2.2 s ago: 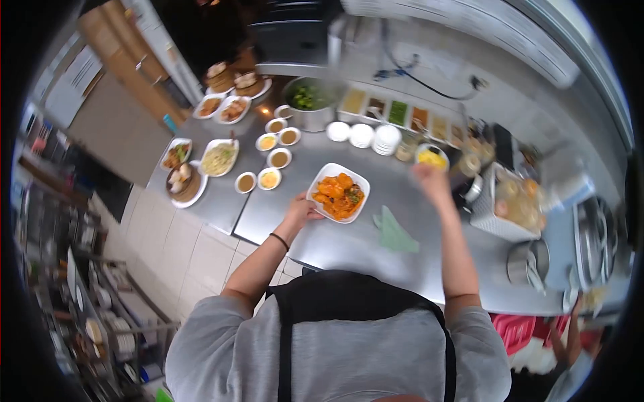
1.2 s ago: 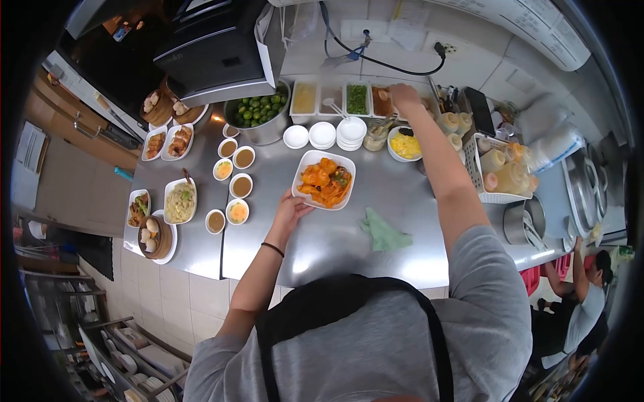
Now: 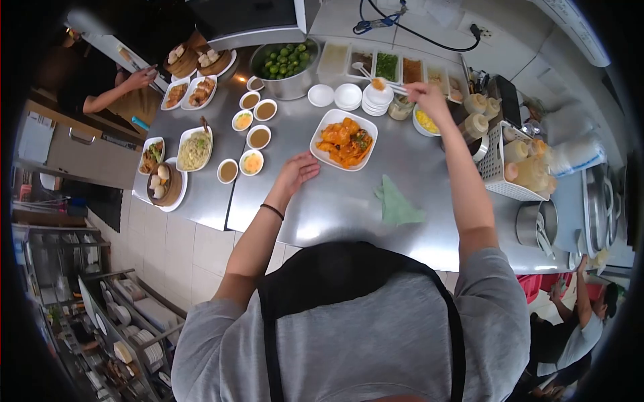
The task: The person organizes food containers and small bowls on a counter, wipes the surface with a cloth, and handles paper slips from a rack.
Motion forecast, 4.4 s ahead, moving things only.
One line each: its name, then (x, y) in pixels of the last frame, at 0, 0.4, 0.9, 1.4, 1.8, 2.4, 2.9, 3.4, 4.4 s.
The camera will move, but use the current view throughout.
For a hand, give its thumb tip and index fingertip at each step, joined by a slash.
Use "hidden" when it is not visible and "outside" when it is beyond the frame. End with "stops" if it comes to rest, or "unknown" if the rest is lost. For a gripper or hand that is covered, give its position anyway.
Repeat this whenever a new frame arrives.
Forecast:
white square dish of orange-sauced food: (343, 141) (343, 141) (332, 147) (216, 79) (240, 61) (236, 66) stops
green cleaning cloth: (397, 204) (397, 204) (397, 204) (397, 204) (397, 204) (415, 167) (317, 182) (483, 218) hidden
small condiment spoon: (389, 85) (384, 82) (412, 80) stops
left hand: (309, 154)/(312, 150) (307, 152)/(311, 148) (300, 153)/(304, 148) (205, 96)/(209, 92) (231, 70)/(234, 69) (209, 85)/(211, 82) outside outside outside
right hand: (412, 91)/(404, 85) (403, 92)/(395, 87) (421, 72)/(421, 61) (397, 180)/(398, 175) (384, 192)/(385, 185) (409, 165)/(420, 156) (319, 200)/(319, 182) (478, 220)/(488, 214) unknown

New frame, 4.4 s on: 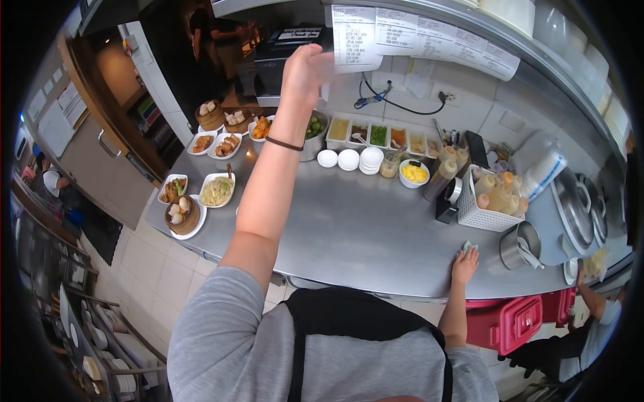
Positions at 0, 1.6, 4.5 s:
printed paper order slip: (354, 39) outside hidden
left hand: (313, 44)/(322, 47) outside unknown

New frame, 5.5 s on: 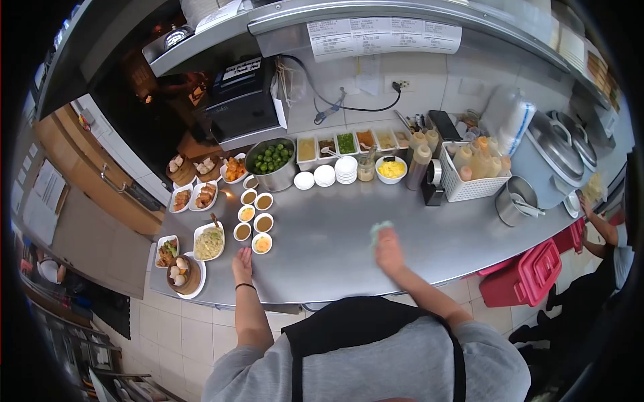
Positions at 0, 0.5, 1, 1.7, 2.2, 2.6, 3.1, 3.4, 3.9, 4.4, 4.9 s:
green cleaning cloth: (381, 233) (410, 227) (476, 231) (374, 234) (461, 237) (528, 254) (392, 214) (321, 214) (286, 316) (334, 236) (333, 243)
left hand: (237, 248)/(242, 246) (240, 250)/(242, 246) (256, 230)/(245, 224) (326, 243)/(320, 230) (324, 242)/(319, 231) (322, 243)/(316, 230) (320, 279)/(315, 266) (309, 321)/(300, 311) (339, 395)/(334, 397) (292, 371)/(290, 369) (259, 385)/(258, 385)
right hand: (378, 244)/(381, 229) (405, 236)/(408, 222) (469, 232)/(478, 226) (375, 248)/(376, 231) (461, 242)/(465, 231) (527, 249)/(529, 250) (388, 225)/(391, 210) (318, 228)/(315, 215) (288, 313)/(277, 314) (296, 259)/(289, 247) (229, 299)/(227, 294)

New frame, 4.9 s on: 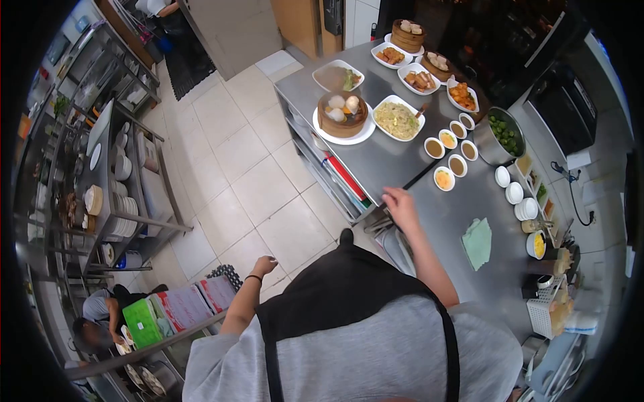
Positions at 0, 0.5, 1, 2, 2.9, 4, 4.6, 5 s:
green cleaning cloth: (477, 243) (477, 243) (477, 243) (477, 243) (477, 243) (484, 245) (510, 297) (474, 213)
white dish of fried rice: (397, 119) (397, 119) (400, 126) (406, 108) (343, 109) stops
bamboo steamer of assorted dumplings on a white plate: (342, 116) (342, 116) (343, 113) (382, 144) stops
white dish of fried meat with lettuce: (338, 77) (338, 77) (338, 77) (338, 77) (313, 77) (319, 81) stops
left hand: (277, 259)/(274, 256) (294, 154)/(294, 153) (322, 93)/(325, 96) (342, 90)/(346, 92) (309, 88)/(304, 84) (304, 96)/(309, 102) (294, 194)/(294, 189) (324, 210)/(324, 210)
right hand: (387, 193)/(387, 186) (409, 135)/(411, 133) (410, 142)/(409, 137) (412, 127)/(415, 122) (340, 127)/(342, 126) (479, 236)/(487, 234) (510, 283)/(517, 287) (460, 222)/(468, 209)

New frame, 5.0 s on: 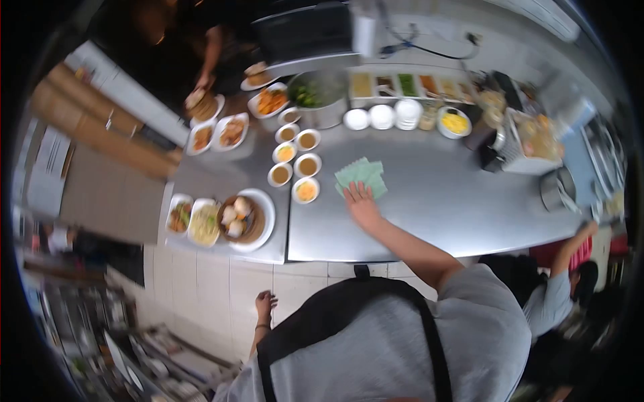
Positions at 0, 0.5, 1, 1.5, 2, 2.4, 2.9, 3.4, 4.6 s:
green cleaning cloth: (360, 179) (272, 305) (325, 276) (399, 244) (398, 244) (397, 244) (397, 246) hidden hidden
left hand: (269, 290)/(270, 289) (281, 341)/(283, 340) (287, 352)/(289, 352) (281, 334)/(282, 334) (286, 349)/(287, 347) (294, 363)/(295, 362) (288, 348)/(288, 347) (295, 355)/(295, 354) unknown
right hand: (353, 203)/(348, 187) (277, 292)/(267, 290) (334, 267)/(325, 261) (382, 245)/(390, 228) stops

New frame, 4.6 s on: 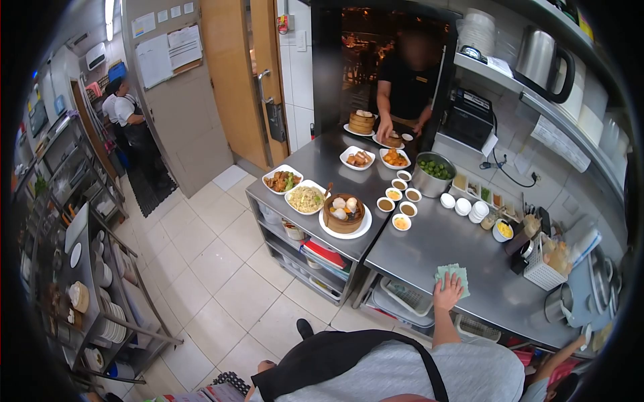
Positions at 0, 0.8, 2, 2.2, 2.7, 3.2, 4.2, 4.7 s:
green cleaning cloth: hidden hidden hidden (451, 280) (452, 283) (452, 282) (393, 256) (510, 288)

